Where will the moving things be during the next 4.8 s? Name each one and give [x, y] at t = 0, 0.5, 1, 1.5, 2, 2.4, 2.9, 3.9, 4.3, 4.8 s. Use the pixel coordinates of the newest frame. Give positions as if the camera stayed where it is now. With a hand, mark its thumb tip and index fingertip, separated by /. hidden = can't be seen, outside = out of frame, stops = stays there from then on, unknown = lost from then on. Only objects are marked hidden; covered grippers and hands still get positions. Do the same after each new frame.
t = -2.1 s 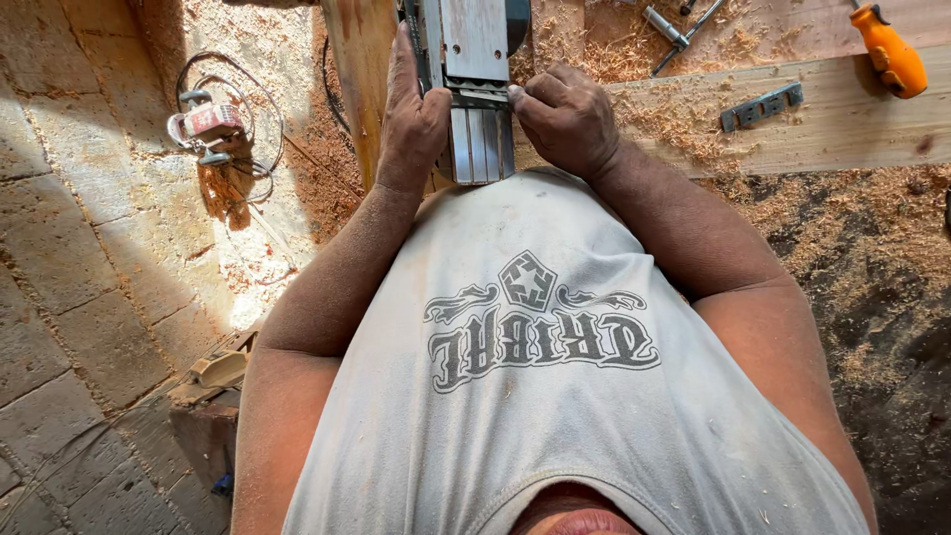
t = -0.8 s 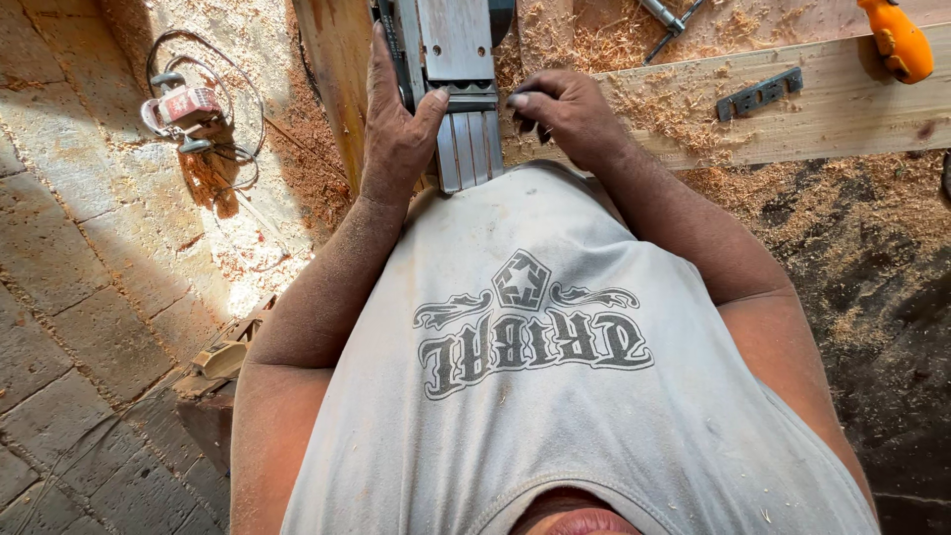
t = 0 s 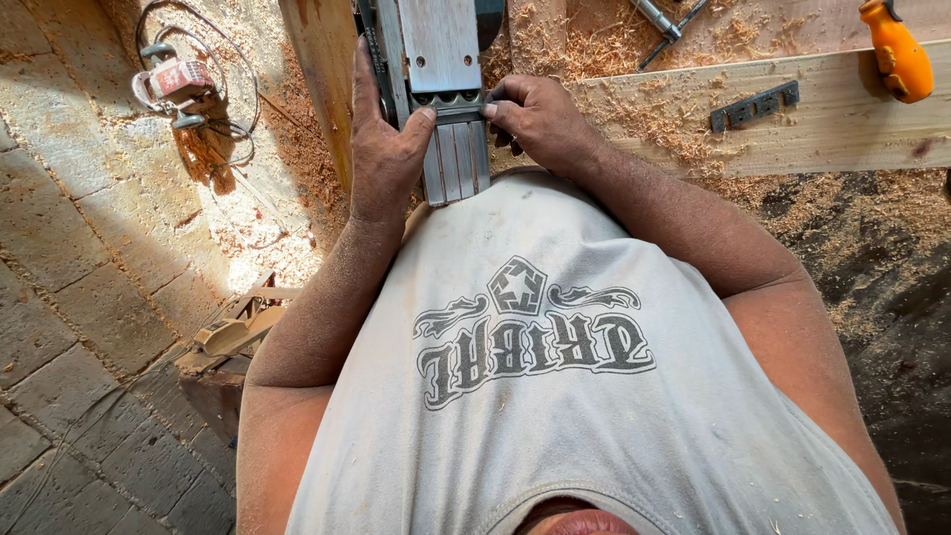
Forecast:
electric hand planer: [443, 86] [442, 89] [445, 84] [446, 84] [448, 83] [444, 84] [443, 85] [451, 96] [457, 94] [468, 92]
T-handle socket wrench: [664, 27] [664, 27] [664, 27] [664, 27] [664, 27] [664, 27] [664, 27] [661, 10] [636, 35] [555, 150]
left hand: [431, 111]/[357, 43] [429, 113]/[360, 52] [411, 131]/[363, 50] [416, 130]/[363, 54] [418, 127]/[364, 56] [418, 110]/[361, 55] [420, 120]/[366, 65] [427, 116]/[368, 61] [432, 114]/[374, 55] [442, 115]/[384, 64]
right hand: [489, 107]/[490, 118] [492, 121]/[459, 104] [493, 122]/[451, 104] [496, 123]/[453, 105] [494, 124]/[455, 104] [504, 119]/[464, 96] [497, 104]/[494, 96] [676, 15]/outside [642, 47]/[632, 45] [542, 137]/[513, 106]

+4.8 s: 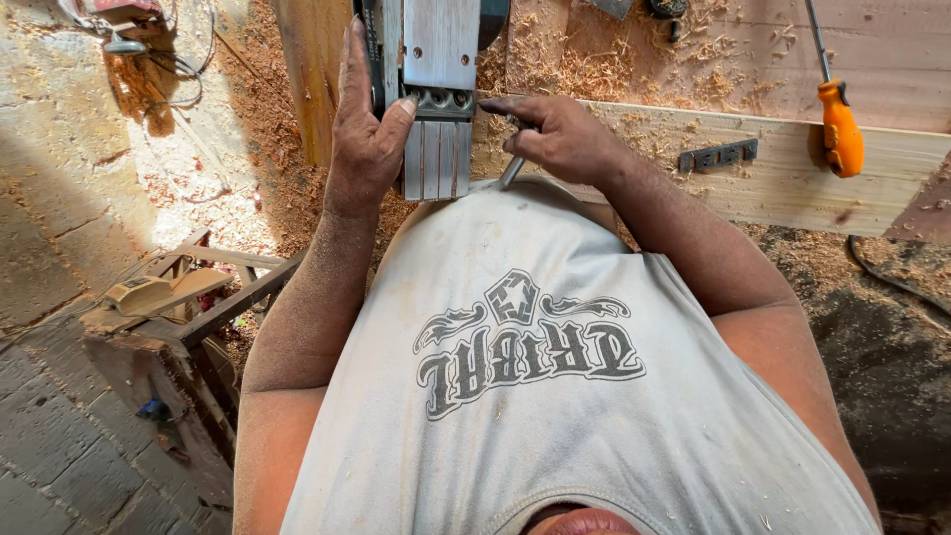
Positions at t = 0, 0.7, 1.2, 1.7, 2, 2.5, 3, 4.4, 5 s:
electric hand planer: [437, 83] [452, 72] [455, 68] [454, 67] [450, 66] [440, 75] stops
T-handle socket wrench: [517, 158] [523, 153] [522, 149] [528, 126] [528, 76] [458, 94] [444, 101] [464, 96] [463, 95]
left hand: [407, 101]/[351, 35] [422, 92]/[367, 21] [426, 87]/[371, 16] [427, 84]/[372, 15] [419, 87]/[364, 17] [413, 93]/[350, 20] [414, 98]/[354, 26] [414, 96]/[355, 15] [414, 96]/[354, 16]
right hand: [506, 143]/[481, 106] [515, 141]/[498, 101] [510, 139]/[493, 100] [529, 120]/[515, 99] [541, 87]/[539, 82] [490, 96]/[483, 88] [465, 73]/[457, 45] [501, 69]/[492, 58] [483, 65]/[487, 29]

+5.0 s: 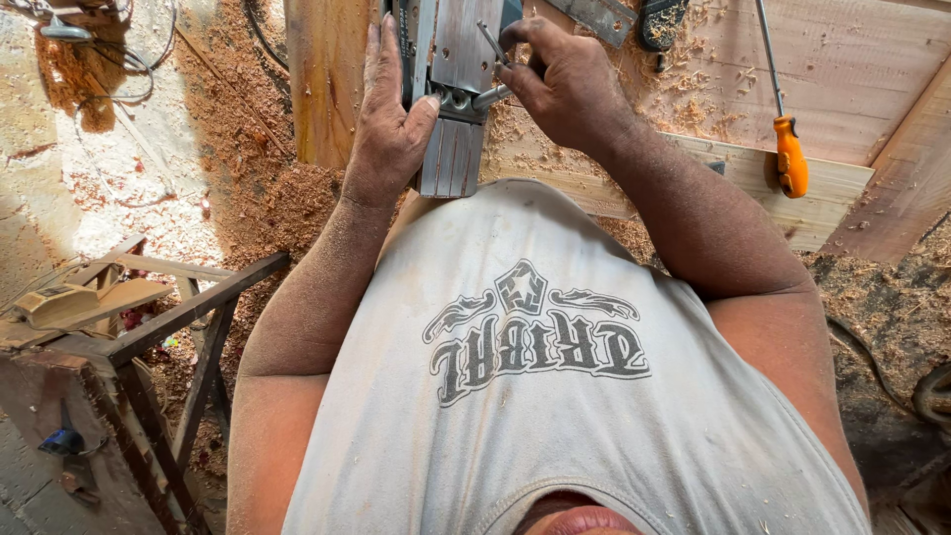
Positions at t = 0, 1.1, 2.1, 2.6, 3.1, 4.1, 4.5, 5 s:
electric hand planer: [456, 85] [460, 88] [465, 89] [464, 90] [465, 85] [447, 84] [438, 76] [420, 70]
T-handle socket wrench: [502, 86] [477, 83] [482, 88] [486, 86] [483, 79] [683, 66] stops
left hand: [429, 99]/[381, 19] [415, 91]/[396, 27] [421, 93]/[403, 28] [424, 93]/[406, 28] [424, 88]/[406, 25] [418, 80]/outside [416, 52]/outside outside
right hand: [505, 70]/[509, 40] [469, 92]/[454, 43] [509, 95]/[500, 68] [510, 82]/[489, 55] [485, 96]/[502, 66] [529, 158]/[521, 149] [446, 162]/[441, 152] [408, 185]/[448, 140]

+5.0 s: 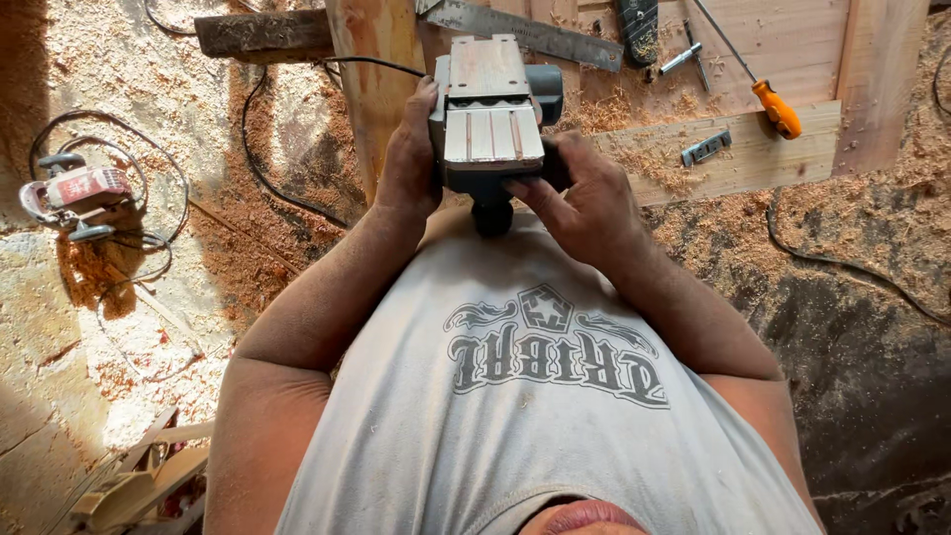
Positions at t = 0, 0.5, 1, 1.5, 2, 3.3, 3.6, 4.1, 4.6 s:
electric hand planer: [492, 119] [489, 122] [497, 121] [493, 116] [497, 119] [502, 120] [504, 124] [509, 126] [516, 128]
left hand: [423, 92]/[455, 83] [418, 98]/[426, 76] [431, 83]/[428, 53] [427, 97]/[406, 55] [431, 99]/[417, 66] [439, 98]/[417, 56] [444, 95]/[428, 51] [453, 79]/[454, 35] [457, 77]/[458, 34]
right hand: [513, 188]/[530, 152] [510, 189]/[533, 162] [518, 180]/[537, 160] [513, 183]/[533, 162] [516, 178]/[539, 163] [525, 183]/[543, 165] [526, 186]/[548, 170] [535, 190]/[556, 160] [538, 190]/[557, 178]

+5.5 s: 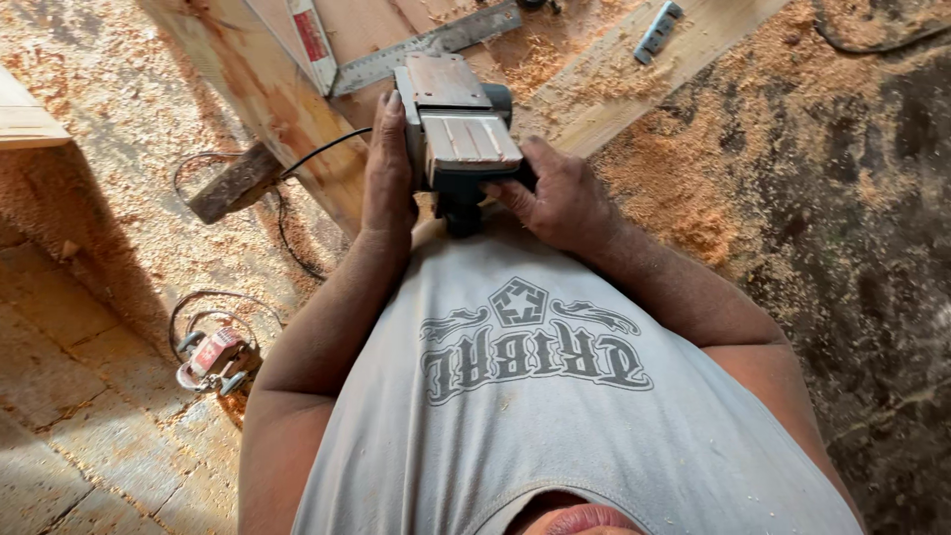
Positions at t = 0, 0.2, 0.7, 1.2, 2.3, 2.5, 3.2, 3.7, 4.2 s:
electric hand planer: [453, 129] [461, 138] [471, 139] [500, 142] [525, 154] [528, 156] [523, 156] [525, 168] [533, 166]
metal try square: [382, 64] [382, 64] [382, 64] [382, 64] outside outside outside [560, 44] [558, 2]
left hand: [390, 108]/[398, 86] [409, 114]/[405, 83] [440, 128]/[433, 93] [473, 163]/[429, 123] [509, 186]/[479, 165] [516, 183]/[484, 164] [514, 176]/[483, 155] [515, 184]/[483, 153] [521, 173]/[488, 153]
right hand: [489, 187]/[505, 158] [492, 207]/[513, 179] [526, 239]/[518, 217] [660, 164]/[635, 166] outside outside outside [555, 71]/[557, 61] [560, 120]/[560, 104]

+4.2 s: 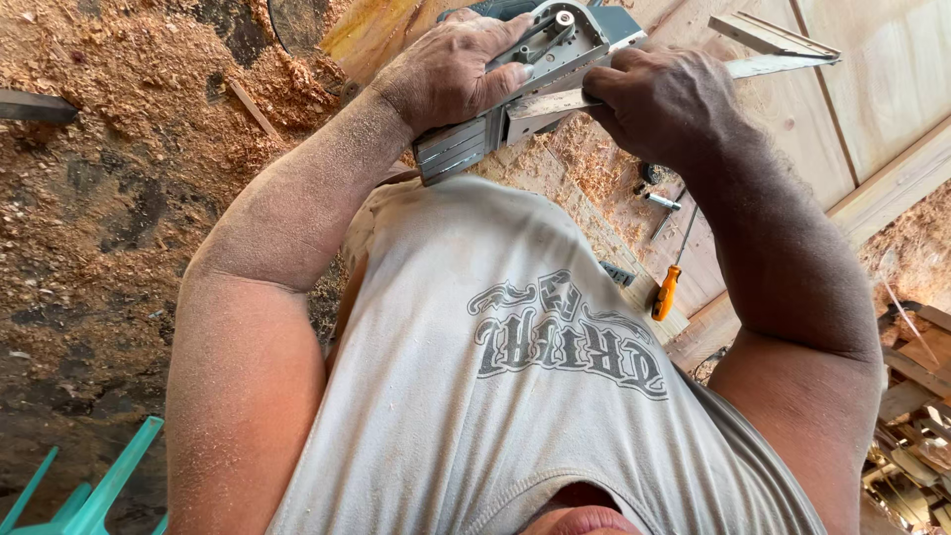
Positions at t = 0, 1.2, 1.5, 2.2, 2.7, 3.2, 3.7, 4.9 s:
metal try square: [728, 70] [733, 26] [734, 25] [730, 38] [732, 31] [733, 33] [735, 49] [607, 78]
left hand: [518, 73]/[520, 9] [515, 71]/[515, 6] [513, 73]/[514, 9] [518, 78]/[517, 13] [514, 82]/[522, 11] [515, 80]/[524, 11] [520, 84]/[531, 12] [497, 92]/outside
right hand: [584, 105]/[598, 97] [581, 84]/[595, 76] [581, 86]/[597, 79] [579, 99]/[595, 85] [583, 92]/[600, 95] [582, 97]/[601, 94] [589, 101]/[606, 101] [592, 97]/[546, 115]

